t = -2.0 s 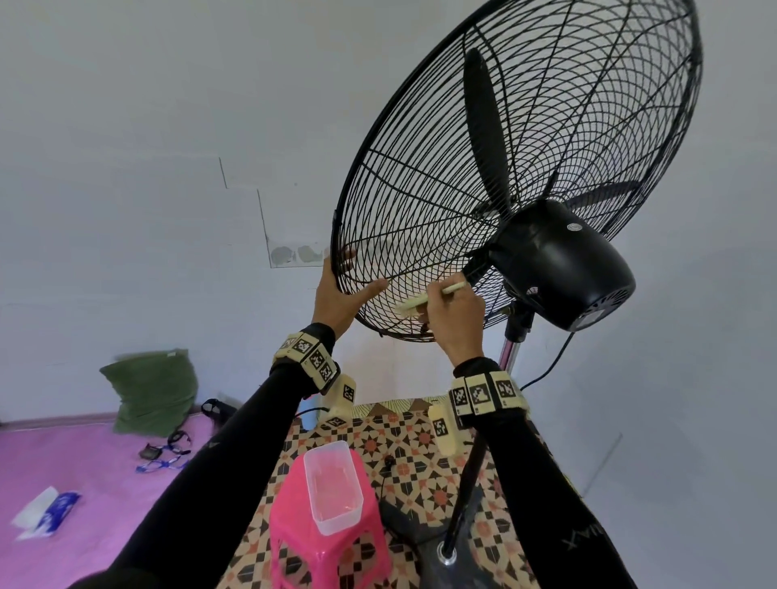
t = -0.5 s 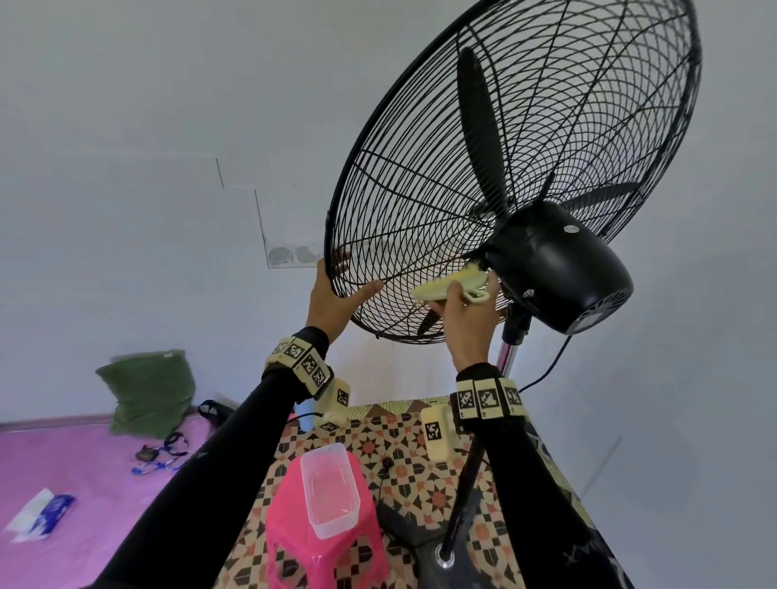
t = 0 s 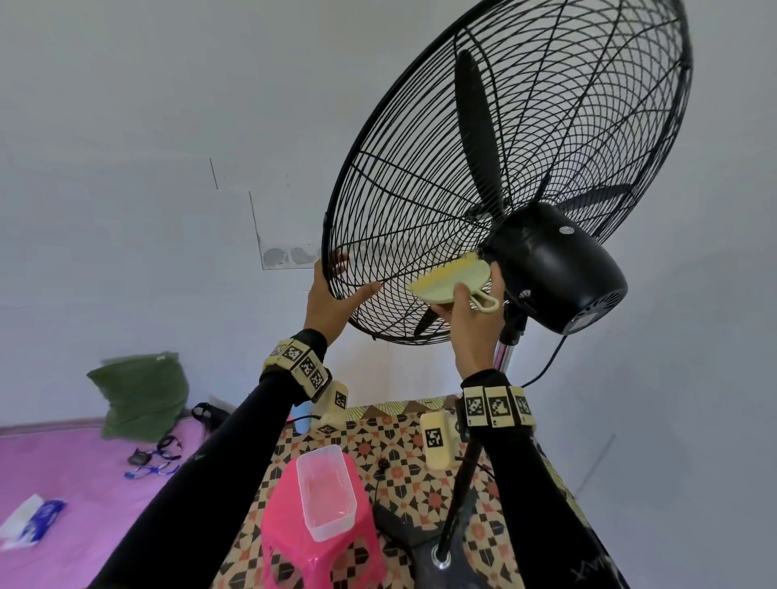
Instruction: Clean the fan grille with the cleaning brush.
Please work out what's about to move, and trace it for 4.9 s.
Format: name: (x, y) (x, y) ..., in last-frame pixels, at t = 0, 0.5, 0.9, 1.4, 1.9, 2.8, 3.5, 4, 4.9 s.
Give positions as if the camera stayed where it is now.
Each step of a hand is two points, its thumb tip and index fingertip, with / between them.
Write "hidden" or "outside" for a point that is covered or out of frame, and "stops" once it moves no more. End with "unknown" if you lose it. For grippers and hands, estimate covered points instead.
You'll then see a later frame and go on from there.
yellow-green cleaning brush: (452, 279) (461, 293) (461, 287) (466, 270) (455, 294) (446, 311) (424, 326) (397, 341) (357, 353)
left hand: (376, 282)/(341, 256) (376, 283)/(342, 255) (376, 283)/(342, 257) (374, 282)/(340, 255) (375, 286)/(341, 257) (374, 303)/(355, 264) (369, 305)/(352, 262) (368, 306)/(361, 267) (358, 312)/(356, 267)
right hand: (458, 290)/(490, 267) (468, 296)/(486, 283) (465, 286)/(481, 271) (472, 284)/(493, 262) (460, 302)/(472, 286) (457, 313)/(454, 318) (428, 335)/(433, 330) (406, 348)/(422, 346) (354, 371)/(383, 363)

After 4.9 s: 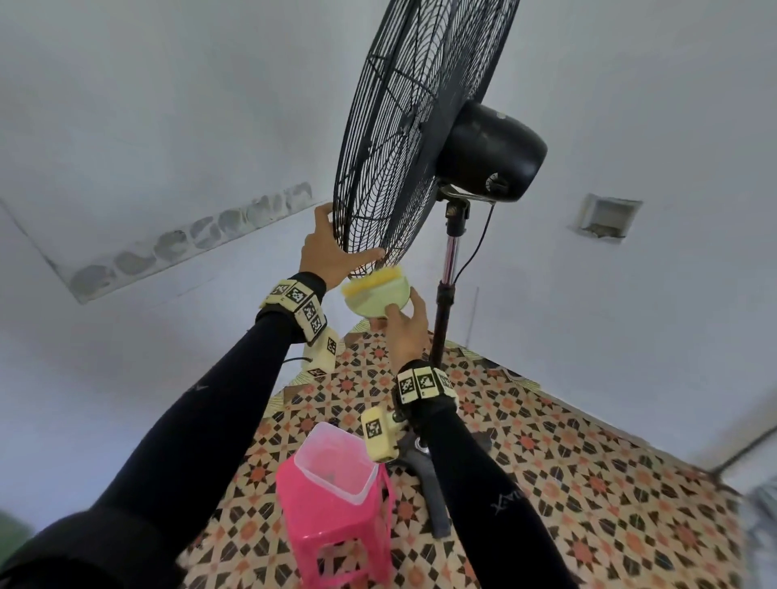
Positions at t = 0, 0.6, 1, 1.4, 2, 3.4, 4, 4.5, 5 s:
yellow-green cleaning brush: (379, 295) (371, 305) (360, 301) (378, 296) (424, 240) (394, 294) (410, 286) (416, 271) (417, 264)
left hand: (383, 249)/(339, 211) (384, 249)/(340, 208) (384, 249)/(338, 208) (382, 248)/(336, 208) (390, 241)/(339, 224) (392, 250)/(333, 241) (383, 258)/(338, 244) stops
right hand: (391, 310)/(406, 290) (386, 316)/(385, 312) (378, 308)/(376, 307) (396, 292)/(395, 299) (436, 247)/(429, 254) (397, 310)/(393, 311) (411, 290)/(412, 291) (417, 269)/(414, 275) (421, 265)/(414, 269)

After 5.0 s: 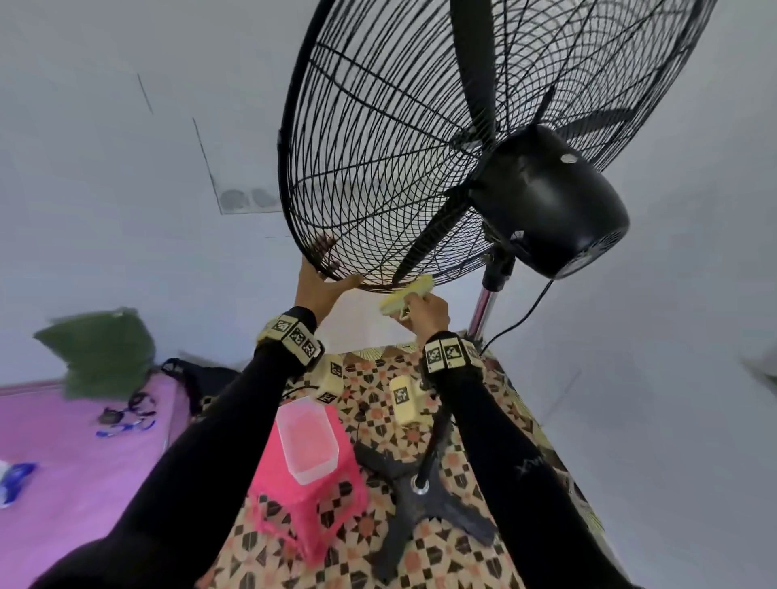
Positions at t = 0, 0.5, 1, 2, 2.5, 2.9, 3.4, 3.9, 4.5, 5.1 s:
yellow-green cleaning brush: (407, 296) (418, 280) (410, 279) (413, 267) (412, 263) (416, 258) (441, 251) (461, 251) (450, 235) (463, 241)
right hand: (406, 299)/(404, 301) (415, 295)/(419, 285) (404, 304)/(412, 282) (417, 283)/(414, 269) (424, 276)/(417, 272) (429, 275)/(422, 269) (455, 265)/(449, 265) (467, 262)/(463, 253) (444, 257)/(443, 259) (459, 262)/(460, 258)

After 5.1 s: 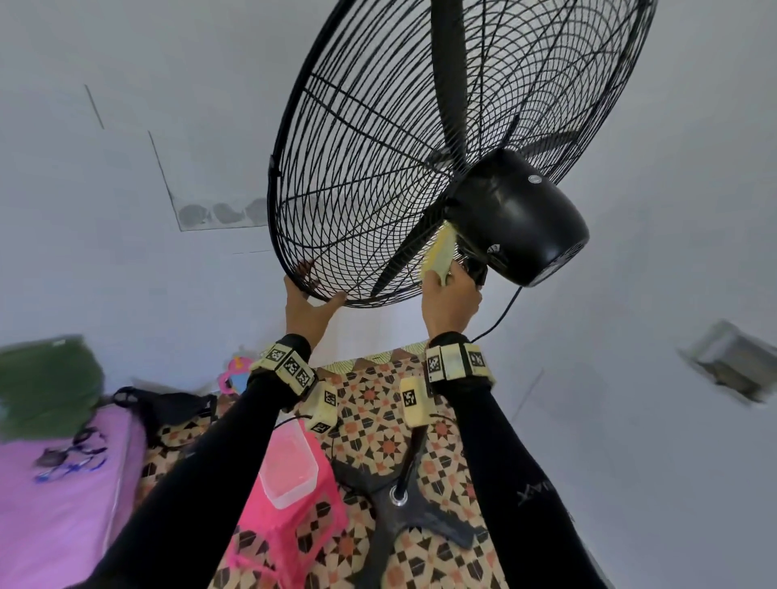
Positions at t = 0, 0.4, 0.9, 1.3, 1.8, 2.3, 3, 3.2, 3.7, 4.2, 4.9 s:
yellow-green cleaning brush: (439, 254) (436, 252) (432, 266) (422, 252) (405, 270) (397, 290) (404, 296) (406, 300) (389, 313) (371, 321) (375, 330)
left hand: (343, 293)/(309, 268) (343, 293)/(310, 270) (349, 288)/(311, 258) (349, 287)/(325, 260) (349, 297)/(328, 269) (350, 298)/(328, 267) (358, 300)/(326, 287) (356, 299)/(324, 284) (358, 294)/(328, 287) stops
right hand: (437, 274)/(437, 270) (430, 272)/(429, 264) (435, 286)/(444, 268) (425, 274)/(451, 245) (405, 283)/(433, 256) (399, 295)/(426, 272) (406, 314)/(413, 302) (413, 313)/(415, 311) (389, 325)/(388, 337) (369, 333)/(370, 341) (371, 344)/(370, 360)

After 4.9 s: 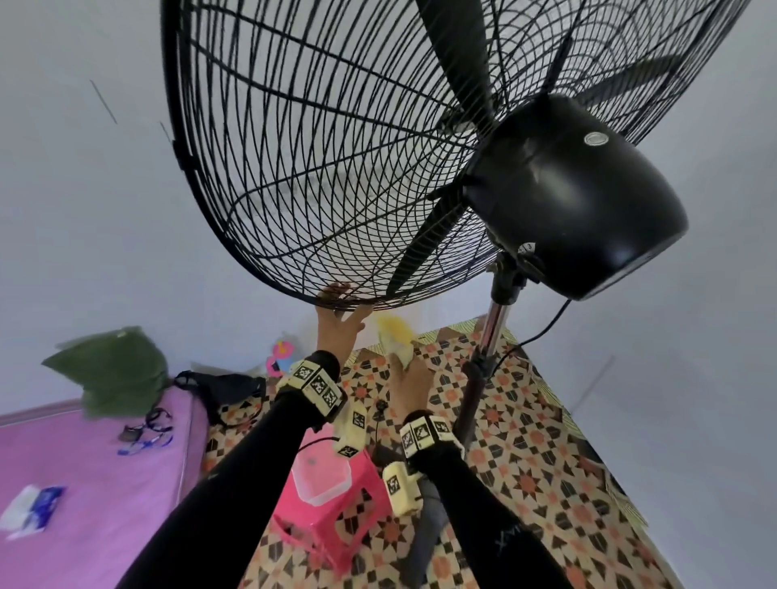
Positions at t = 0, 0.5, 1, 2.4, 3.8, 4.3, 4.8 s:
yellow-green cleaning brush: (396, 338) (435, 311) (406, 323) (442, 300) (458, 294) (450, 293) (439, 292)
left hand: (369, 304)/(341, 289) (370, 308)/(341, 293) (369, 308)/(342, 291) (373, 313)/(352, 298) (383, 315)/(362, 295) (389, 309)/(373, 301) (391, 307)/(378, 307)
right hand: (392, 354)/(390, 374) (430, 326)/(439, 324) (402, 338)/(404, 343) (419, 320)/(418, 315) (449, 312)/(454, 309) (436, 312)/(438, 313) (419, 313)/(429, 312)

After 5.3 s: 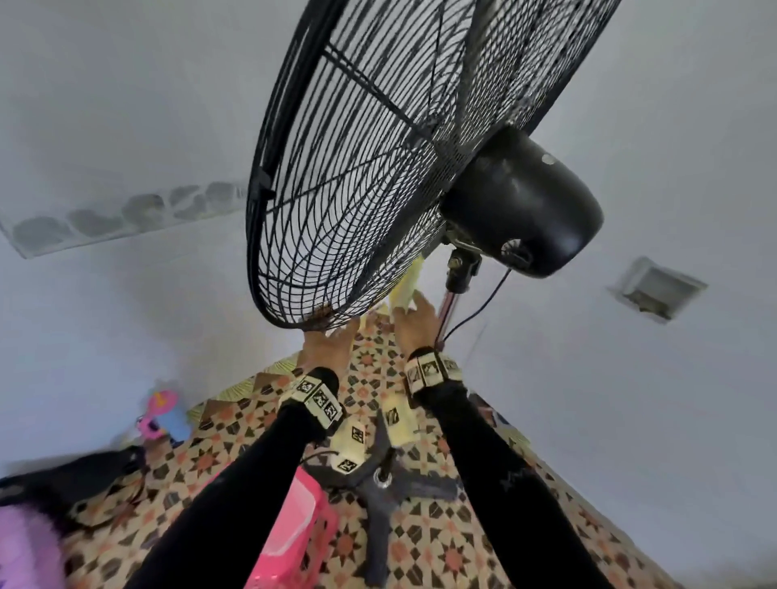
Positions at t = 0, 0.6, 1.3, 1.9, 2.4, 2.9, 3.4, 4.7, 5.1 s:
yellow-green cleaning brush: (406, 284) (396, 306) (427, 271) (423, 279) (434, 266) (445, 257) (443, 250) (423, 260) (420, 263)
right hand: (399, 307)/(408, 292) (402, 329)/(402, 320) (422, 297)/(420, 281) (434, 306)/(426, 290) (439, 292)/(437, 272) (444, 286)/(441, 266) (445, 273)/(445, 251) (424, 292)/(426, 269) (422, 291)/(420, 278)

